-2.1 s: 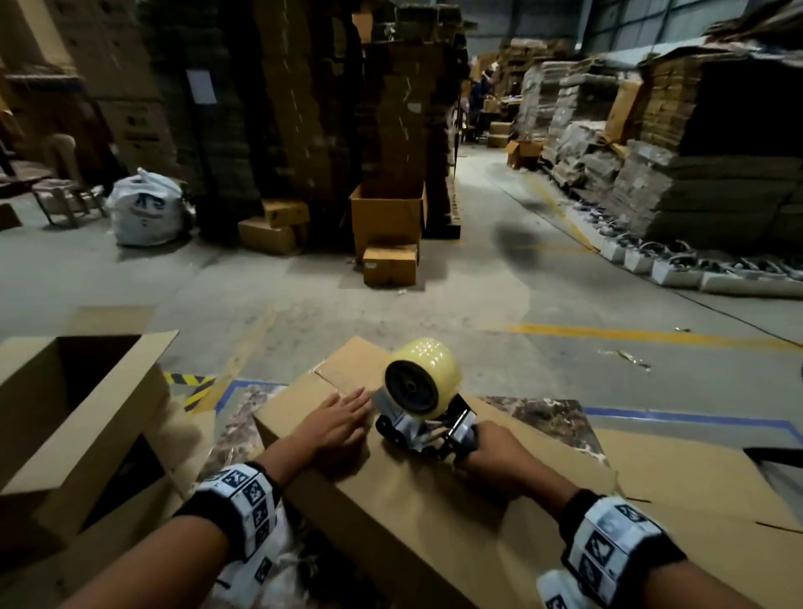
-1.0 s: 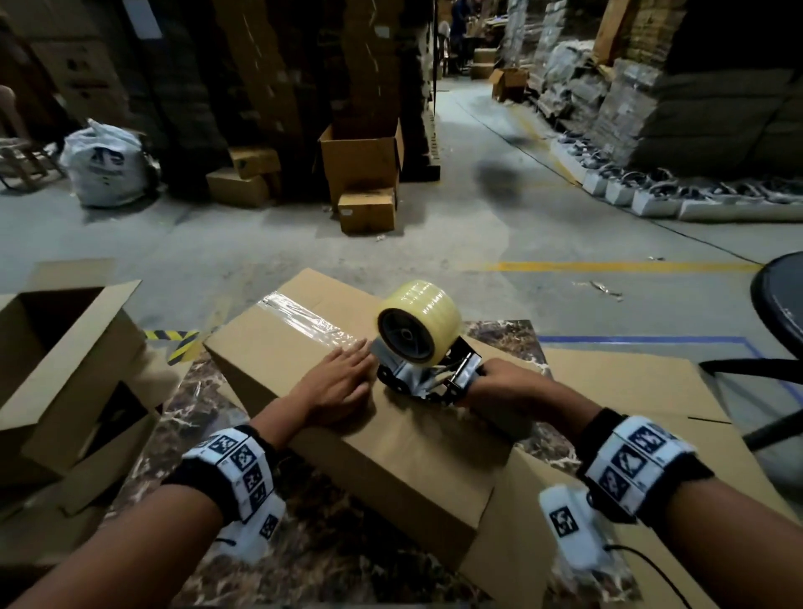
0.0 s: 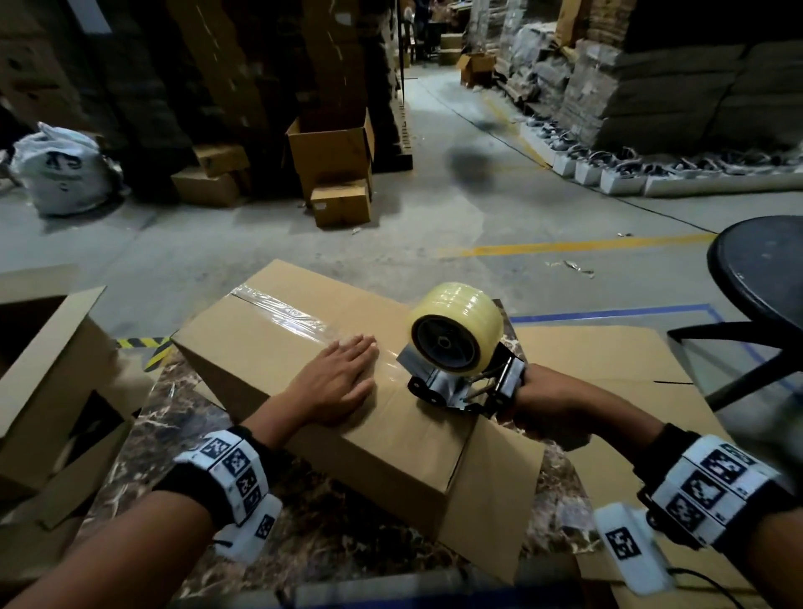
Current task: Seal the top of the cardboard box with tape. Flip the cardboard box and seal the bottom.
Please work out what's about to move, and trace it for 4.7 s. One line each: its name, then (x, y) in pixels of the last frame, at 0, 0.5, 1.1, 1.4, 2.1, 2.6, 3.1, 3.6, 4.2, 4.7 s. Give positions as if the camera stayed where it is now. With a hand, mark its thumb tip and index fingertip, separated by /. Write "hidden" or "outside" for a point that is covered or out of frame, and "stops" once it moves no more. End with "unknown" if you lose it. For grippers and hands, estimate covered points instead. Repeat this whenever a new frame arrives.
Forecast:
tape dispenser with clear tape roll: (458, 355) (503, 363) (525, 387) (561, 415) (558, 448) (574, 368) (343, 317) (169, 419) (160, 462) (187, 430)
left hand: (377, 378)/(378, 341) (414, 402)/(415, 356) (483, 448)/(475, 382) (488, 445)/(474, 377) (481, 435)/(467, 370) (459, 396)/(446, 352) (217, 365)/(213, 350) (125, 531)/(129, 536) (104, 526)/(115, 507) (263, 323)/(279, 316)
right hand: (502, 422)/(503, 416) (555, 430)/(567, 425) (567, 446)/(560, 452) (608, 471)/(610, 474) (563, 521)/(568, 522) (551, 421)/(558, 431) (330, 381)/(335, 381) (182, 457)/(193, 458) (179, 469)/(205, 442) (298, 313)/(303, 307)

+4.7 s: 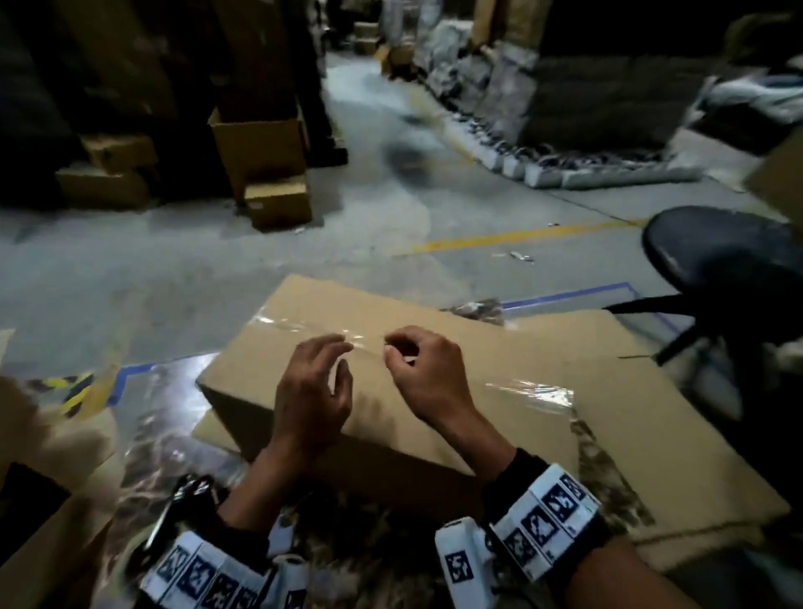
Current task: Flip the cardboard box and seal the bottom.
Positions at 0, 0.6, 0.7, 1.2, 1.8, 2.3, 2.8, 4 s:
long brown cardboard box: (389, 396) (365, 388) (363, 387) (364, 382) (357, 382) (363, 387) (360, 387) (365, 405)
left hand: (345, 363)/(352, 351) (542, 400)/(527, 366) (540, 400)/(526, 364) (537, 402)/(524, 363) (513, 411)/(488, 365) (508, 412)/(488, 367) (499, 409)/(485, 365) (453, 370)/(410, 342)
right hand: (384, 347)/(381, 339) (596, 390)/(580, 372) (564, 400)/(549, 392) (599, 377)/(553, 395) (558, 389)/(549, 411) (533, 373)/(532, 425) (545, 383)/(545, 382) (523, 369)/(541, 364)

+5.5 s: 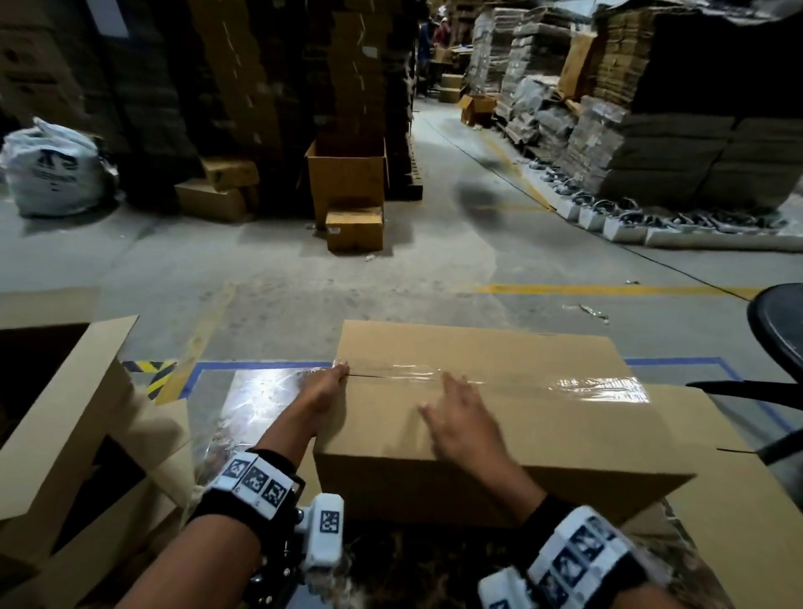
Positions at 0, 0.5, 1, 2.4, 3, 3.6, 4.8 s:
long brown cardboard box: (489, 414) (528, 397) (540, 397) (551, 393) (535, 396) (531, 423) (488, 419)
left hand: (347, 364)/(351, 383) (395, 374)/(406, 384) (392, 339)/(391, 341) (496, 432)/(495, 372) (491, 439)/(506, 383) (533, 406)/(531, 371) (566, 411)/(543, 371)
right hand: (422, 403)/(446, 371) (456, 414)/(464, 380) (419, 398)/(446, 363) (502, 413)/(531, 390) (507, 469)/(519, 439) (556, 451)/(537, 442) (601, 310)/(618, 315)

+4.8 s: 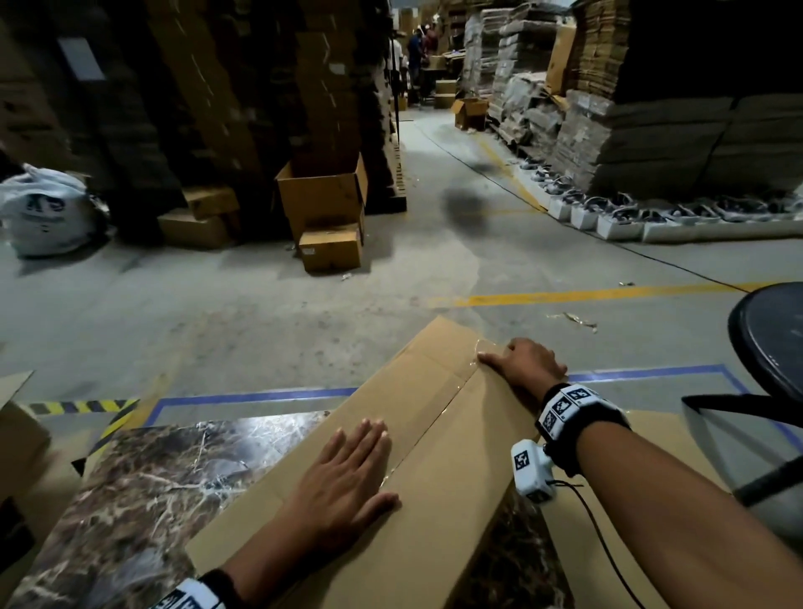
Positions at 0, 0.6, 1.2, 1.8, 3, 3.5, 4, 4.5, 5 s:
long brown cardboard box: (395, 471) (395, 474) (396, 479) (387, 491) (354, 484) stops
tape dispenser with clear tape roll: hidden hidden hidden outside outside outside outside (116, 552) (266, 512)
left hand: (393, 496)/(384, 440) (393, 490)/(385, 439) (340, 577)/(347, 514) (275, 608)/(297, 563) outside/(101, 605) outside outside outside outside/(180, 581)
right hand: (476, 354)/(507, 356) (470, 382)/(474, 372) (410, 494)/(412, 440) outside/(341, 554) outside outside outside outside outside

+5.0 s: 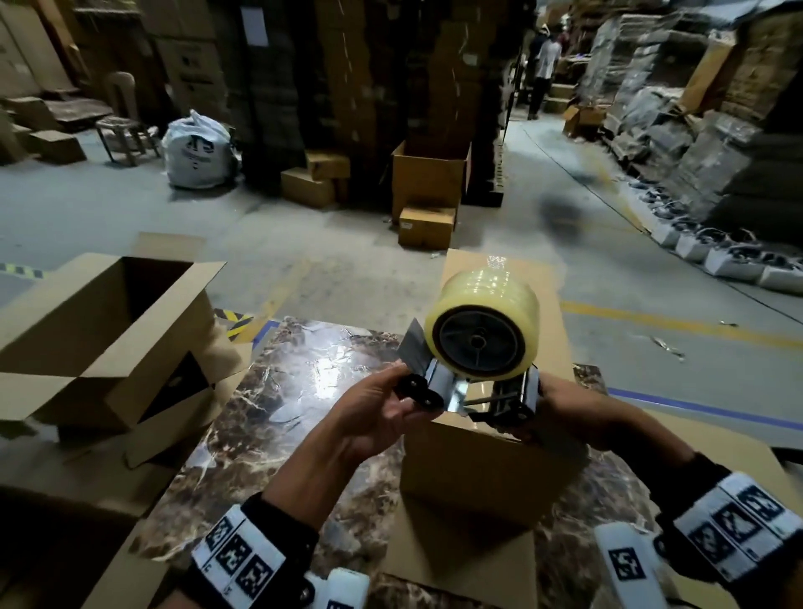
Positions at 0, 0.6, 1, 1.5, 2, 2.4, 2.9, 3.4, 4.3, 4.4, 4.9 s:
long brown cardboard box: (496, 383) (496, 383) (496, 383) (496, 383) (496, 383) (496, 383) (496, 383) (485, 379) (480, 378) stops
tape dispenser with clear tape roll: (477, 352) (479, 361) (471, 353) (477, 369) (502, 393) (497, 400) (491, 393) (508, 405) (549, 410) (581, 417) (609, 422)
left hand: (418, 368)/(427, 372) (449, 422)/(449, 414) (432, 403)/(443, 399) (409, 405)/(416, 385) (386, 397)/(387, 368) (399, 414)/(399, 383) (422, 387)/(405, 398) (424, 400)/(408, 401) (491, 445)/(491, 429) (487, 444)/(491, 426) (561, 470)/(551, 446)
right hand: (509, 427)/(499, 420) (535, 448)/(521, 438) (528, 440)/(516, 432) (528, 445)/(520, 437) (549, 440)/(537, 435) (546, 440)/(544, 439) (553, 446)/(550, 443) (574, 450)/(570, 447) (617, 470)/(616, 460) (638, 474)/(644, 465) (675, 477)/(693, 481)

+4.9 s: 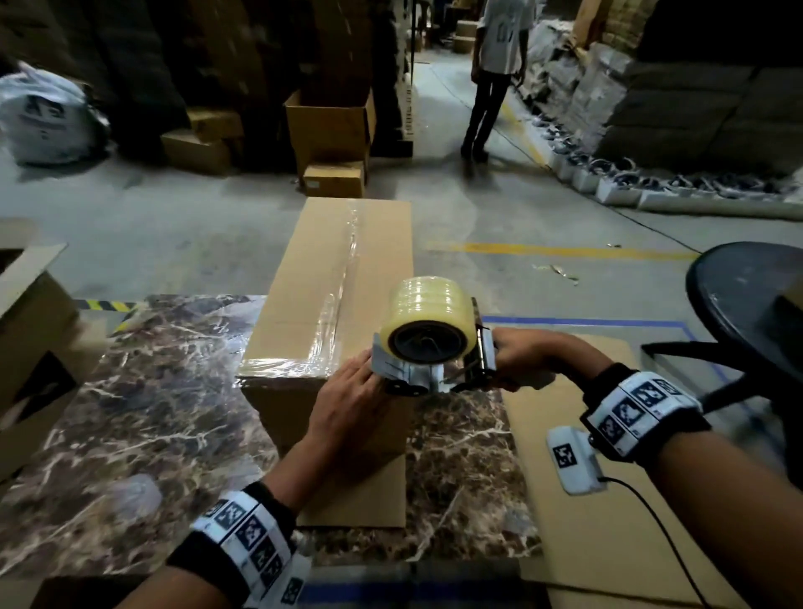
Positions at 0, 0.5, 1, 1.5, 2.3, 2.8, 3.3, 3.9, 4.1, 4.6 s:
long brown cardboard box: (336, 326) (333, 323) (335, 321) (329, 315) (329, 317) (329, 320) (332, 317) (327, 321) (324, 316) (331, 314)
tape dispenser with clear tape roll: (433, 342) (459, 354) (474, 356) (451, 368) (468, 415) (471, 427) (474, 420) stops
left hand: (386, 394)/(384, 374) (388, 384)/(386, 362) (391, 385)/(389, 365) (381, 386)/(381, 360) (379, 385)/(380, 357) (379, 390)/(380, 357) (379, 367)/(388, 358) (340, 360)/(351, 353) (320, 352)/(324, 353) (306, 381)/(320, 336)
right hand: (476, 379)/(483, 379) (512, 392)/(512, 394) (520, 393)/(519, 394) (488, 407)/(486, 402) (449, 446)/(456, 450) (453, 449)/(473, 471) (404, 311)/(390, 332) (390, 305)/(387, 330) (353, 325)/(366, 333) (326, 365)/(361, 342)

